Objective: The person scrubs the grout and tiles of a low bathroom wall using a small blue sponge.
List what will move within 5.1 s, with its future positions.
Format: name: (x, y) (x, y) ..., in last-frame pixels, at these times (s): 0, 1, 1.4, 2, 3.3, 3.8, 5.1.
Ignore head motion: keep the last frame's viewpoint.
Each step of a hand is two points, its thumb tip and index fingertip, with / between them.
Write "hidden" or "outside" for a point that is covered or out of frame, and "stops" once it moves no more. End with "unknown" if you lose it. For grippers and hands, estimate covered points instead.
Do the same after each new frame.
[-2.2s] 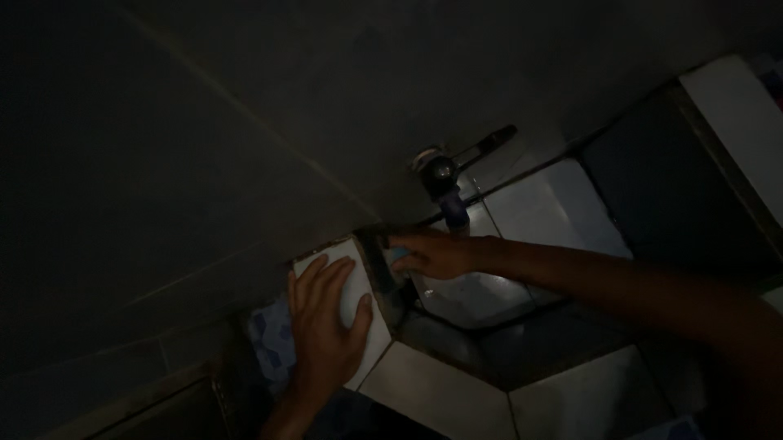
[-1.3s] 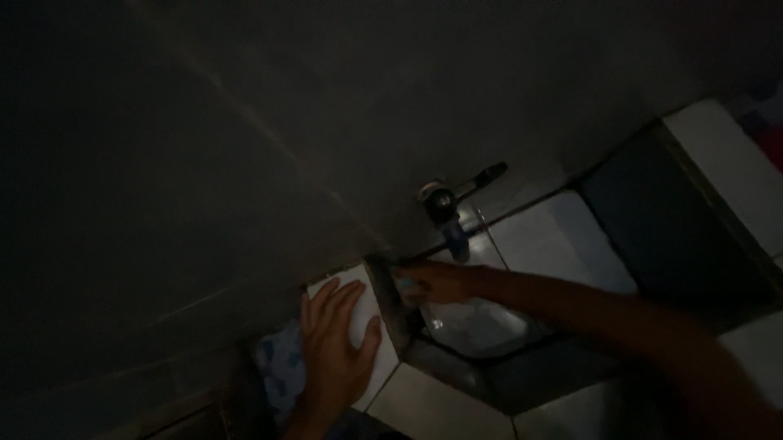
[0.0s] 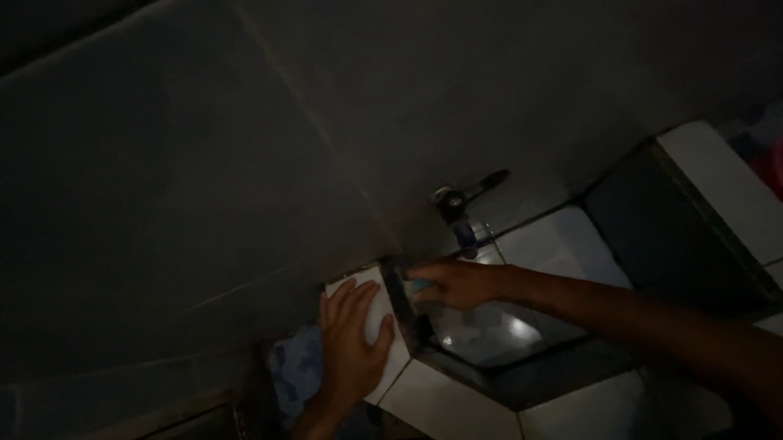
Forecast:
right hand: (413, 297)/(404, 279) (414, 295)/(407, 285) (413, 299)/(408, 278) (414, 298)/(410, 280) (416, 294)/(410, 272) (416, 302)/(407, 291) (422, 302)/(416, 290)

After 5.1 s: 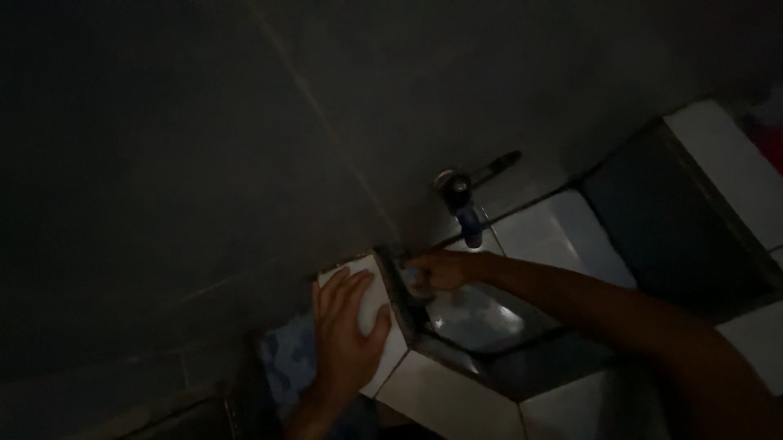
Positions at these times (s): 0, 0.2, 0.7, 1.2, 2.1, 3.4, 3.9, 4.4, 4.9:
scrub brush with blue handle: (410, 279) (405, 269) (412, 277) (409, 274) (411, 291) (418, 306) (419, 301) (425, 303) (415, 284)
right hand: (416, 285)/(409, 273) (410, 277)/(402, 268) (414, 281)/(395, 274) (420, 283)/(413, 268) (422, 291)/(418, 283) (425, 315)/(414, 297) (420, 303)/(413, 290) (434, 317)/(422, 295) (412, 286)/(403, 275)

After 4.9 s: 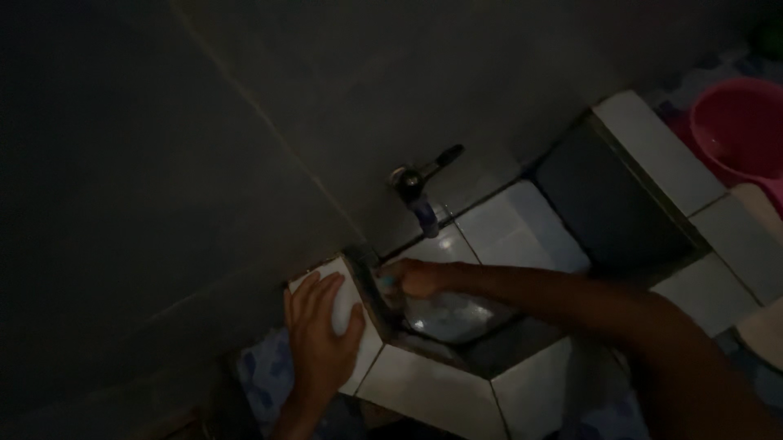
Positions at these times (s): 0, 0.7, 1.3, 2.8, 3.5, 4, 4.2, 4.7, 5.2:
scrub brush with blue handle: (385, 286) (379, 278) (377, 258) (393, 236) (391, 249) (395, 254) (393, 258) (390, 254) (423, 237)
right hand: (382, 288)/(373, 279) (380, 282)/(383, 277) (373, 275)/(368, 280) (400, 246)/(394, 258) (391, 259)/(400, 269) (392, 270)/(406, 273) (392, 269)/(396, 267) (388, 264)/(400, 275) (426, 240)/(431, 250)

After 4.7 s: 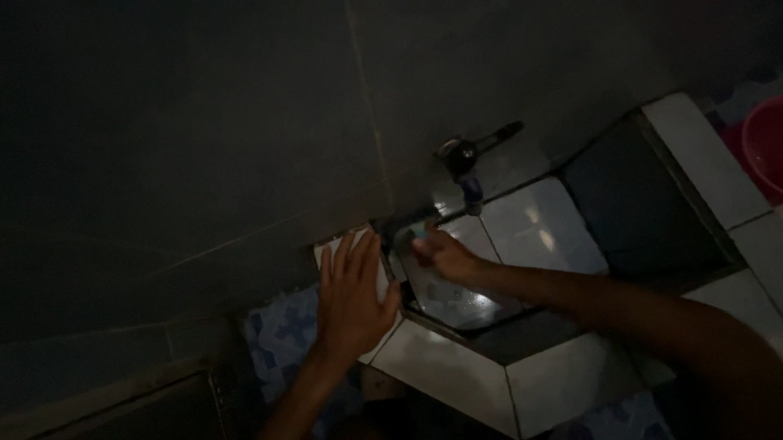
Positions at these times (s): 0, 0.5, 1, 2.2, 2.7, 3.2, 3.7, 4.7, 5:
scrub brush with blue handle: (415, 231) (451, 217) (423, 231) (464, 229) (508, 232) (581, 220) (629, 199) (620, 186) (649, 215)
left hand: (395, 283)/(374, 237) (393, 283)/(372, 237) (394, 282)/(372, 236) (470, 247)/(462, 214) (513, 236)/(507, 215) (570, 179)/(566, 198) (607, 163)/(599, 182) (600, 155)/(594, 165) (630, 185)/(623, 197)
right hand: (413, 240)/(421, 254) (454, 220)/(457, 232) (417, 243)/(428, 251) (474, 210)/(451, 215) (517, 238)/(503, 237) (687, 179)/(700, 143) (722, 180)/(718, 152) (730, 191)/(718, 161) (715, 192)/(709, 164)

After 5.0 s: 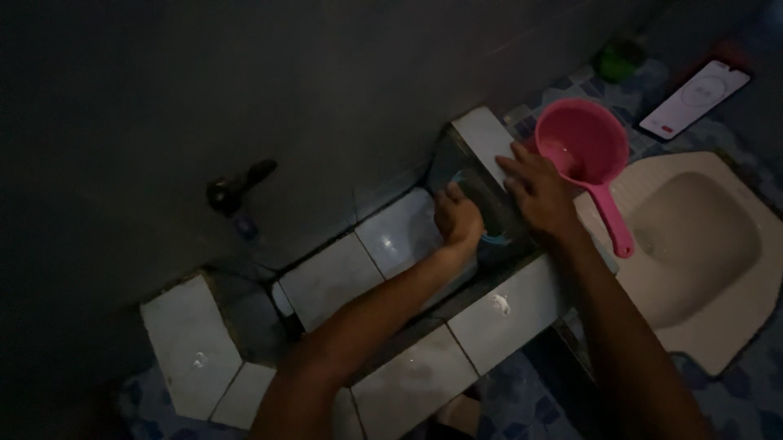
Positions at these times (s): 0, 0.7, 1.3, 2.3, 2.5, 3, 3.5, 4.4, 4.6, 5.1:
scrub brush with blue handle: (477, 209) (476, 193) (462, 184) (466, 187) (471, 190) (483, 203) (486, 206) (480, 211) stops
left hand: (452, 186)/(457, 195) (448, 175)/(461, 177) (451, 169)/(453, 176) (467, 181)/(455, 196) (471, 189)/(457, 201) (486, 208)/(469, 217) (491, 201)/(472, 218) (482, 205)/(468, 220) (483, 205)/(468, 222) (479, 209)/(462, 223)
right hand: (510, 182)/(500, 158) (514, 180)/(501, 155) (506, 189)/(510, 152) (525, 181)/(515, 148) (533, 180)/(519, 142) (541, 173)/(518, 147) (543, 185)/(518, 154) stops

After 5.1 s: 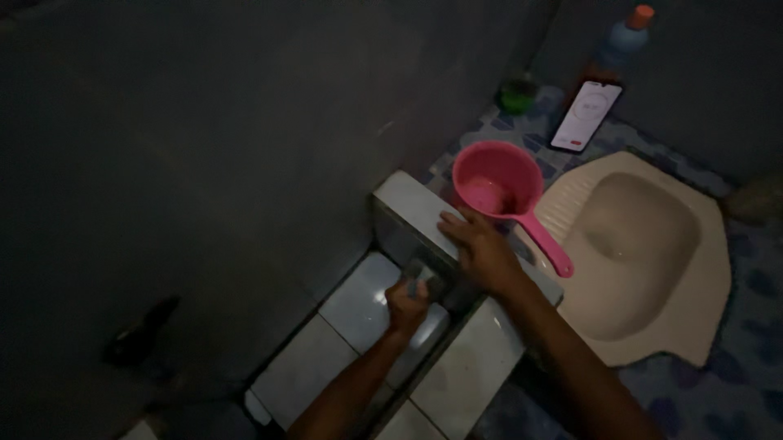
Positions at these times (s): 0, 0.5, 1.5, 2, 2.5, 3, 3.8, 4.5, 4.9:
scrub brush with blue handle: (420, 280) (426, 274) (401, 255) (393, 248) (396, 254) (405, 257) (399, 272) (394, 276) (411, 271)
left hand: (423, 277)/(412, 293) (429, 274)/(418, 292) (368, 229)/(388, 250) (361, 232)/(386, 240) (364, 234)/(387, 243) (375, 239)/(398, 247) (370, 249)/(390, 258) (366, 252)/(387, 264) (380, 243)/(405, 259)
right hand: (465, 246)/(439, 224) (462, 246)/(436, 226) (461, 247)/(434, 225) (440, 252)/(432, 220) (438, 250)/(430, 220) (437, 248)/(429, 220) stops

